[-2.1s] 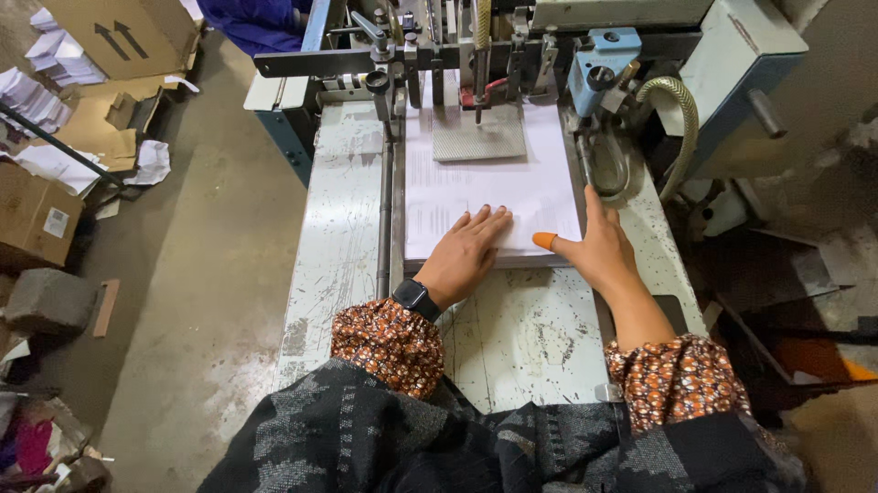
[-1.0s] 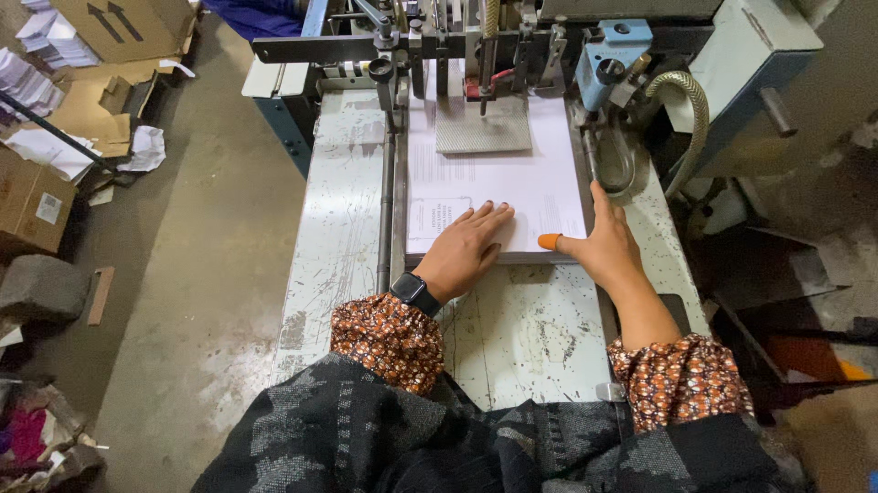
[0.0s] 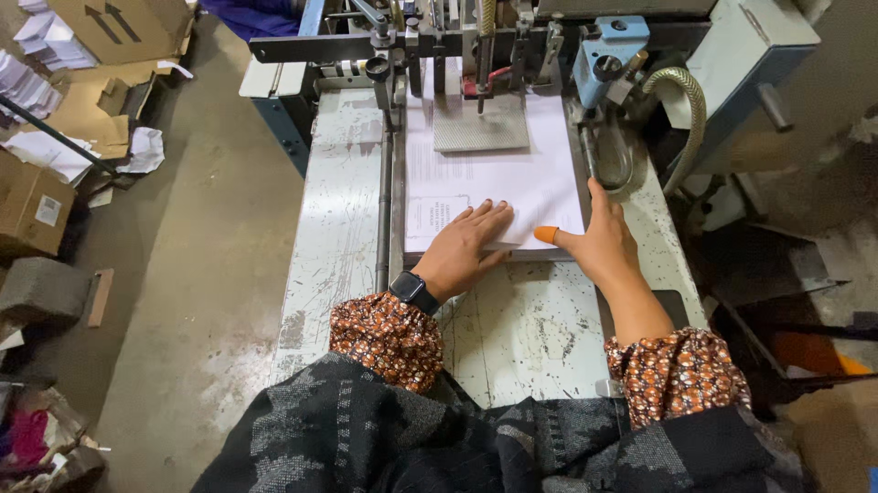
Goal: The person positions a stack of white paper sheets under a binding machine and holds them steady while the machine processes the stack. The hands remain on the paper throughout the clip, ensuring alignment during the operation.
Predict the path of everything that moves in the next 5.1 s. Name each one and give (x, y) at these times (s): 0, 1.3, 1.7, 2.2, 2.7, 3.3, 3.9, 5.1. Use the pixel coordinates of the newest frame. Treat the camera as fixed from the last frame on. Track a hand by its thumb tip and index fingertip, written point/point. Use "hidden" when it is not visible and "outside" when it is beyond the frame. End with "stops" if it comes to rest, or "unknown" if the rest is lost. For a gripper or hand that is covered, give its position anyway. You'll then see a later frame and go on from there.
left hand: (505, 249)/(513, 209) (493, 243)/(509, 206) (496, 248)/(509, 210) (488, 241)/(509, 207) (493, 245)/(510, 209) (505, 250)/(511, 209) (495, 246)/(510, 209) (498, 245)/(511, 208)

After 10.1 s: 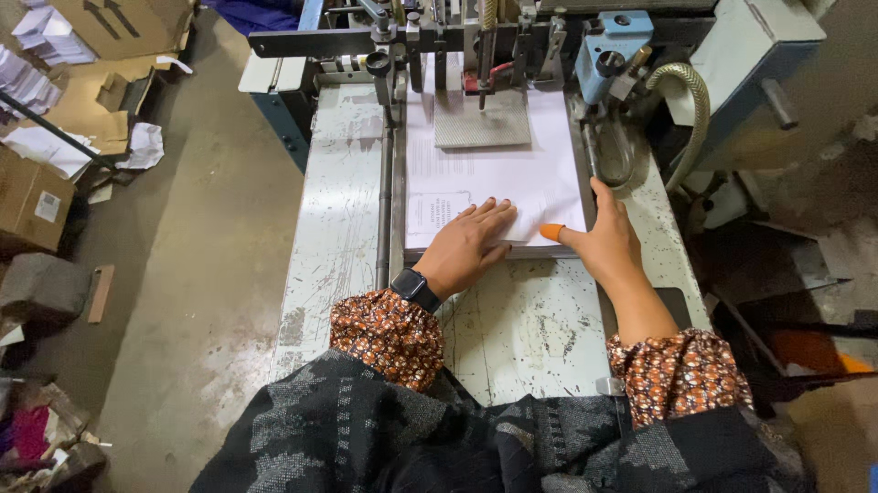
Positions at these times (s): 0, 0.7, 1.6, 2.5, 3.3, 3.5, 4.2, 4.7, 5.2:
left hand: (505, 245)/(517, 208) (500, 245)/(518, 208) (502, 245)/(516, 209) (494, 240)/(516, 217) (491, 243)/(516, 213) (488, 241)/(517, 211) (492, 239)/(515, 211) (498, 236)/(517, 205) (499, 237)/(516, 206)

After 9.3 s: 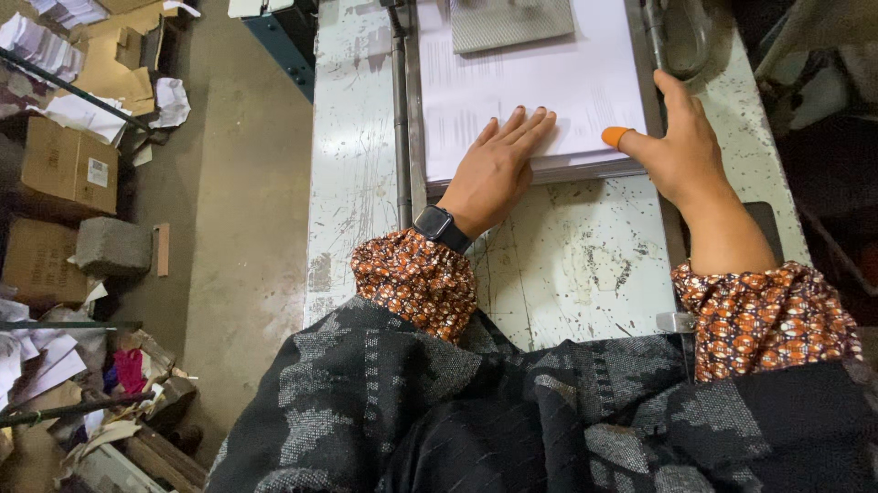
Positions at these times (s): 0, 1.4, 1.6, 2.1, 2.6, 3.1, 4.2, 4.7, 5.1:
left hand: (519, 167)/(551, 116) (534, 161)/(561, 147) (530, 158)/(561, 146) (543, 157)/(555, 115) (525, 154)/(551, 112) (540, 162)/(552, 114) (525, 160)/(553, 117) (546, 169)/(551, 117) (524, 158)/(550, 112)

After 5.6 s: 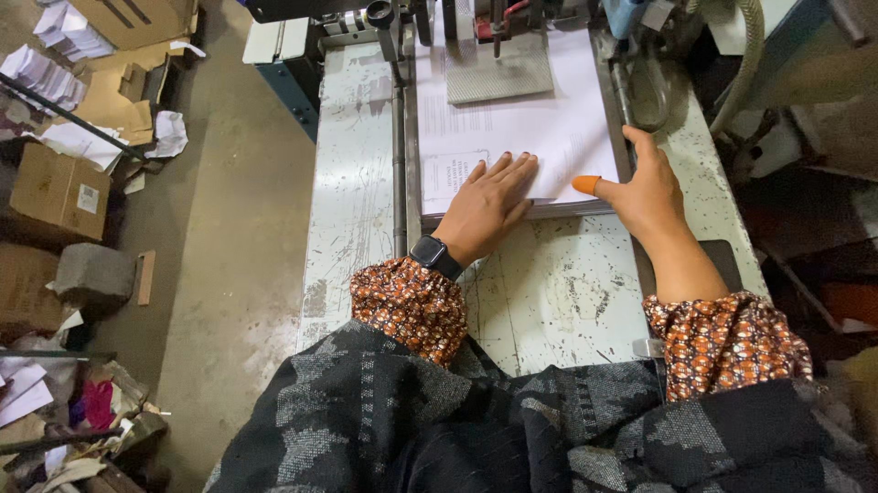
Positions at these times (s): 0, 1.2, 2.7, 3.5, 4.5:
left hand: (525, 201)/(536, 159) (507, 201)/(536, 159) (510, 199)/(532, 158) stops
right hand: (581, 184)/(626, 130) (590, 160)/(629, 128) (596, 185)/(629, 131) stops

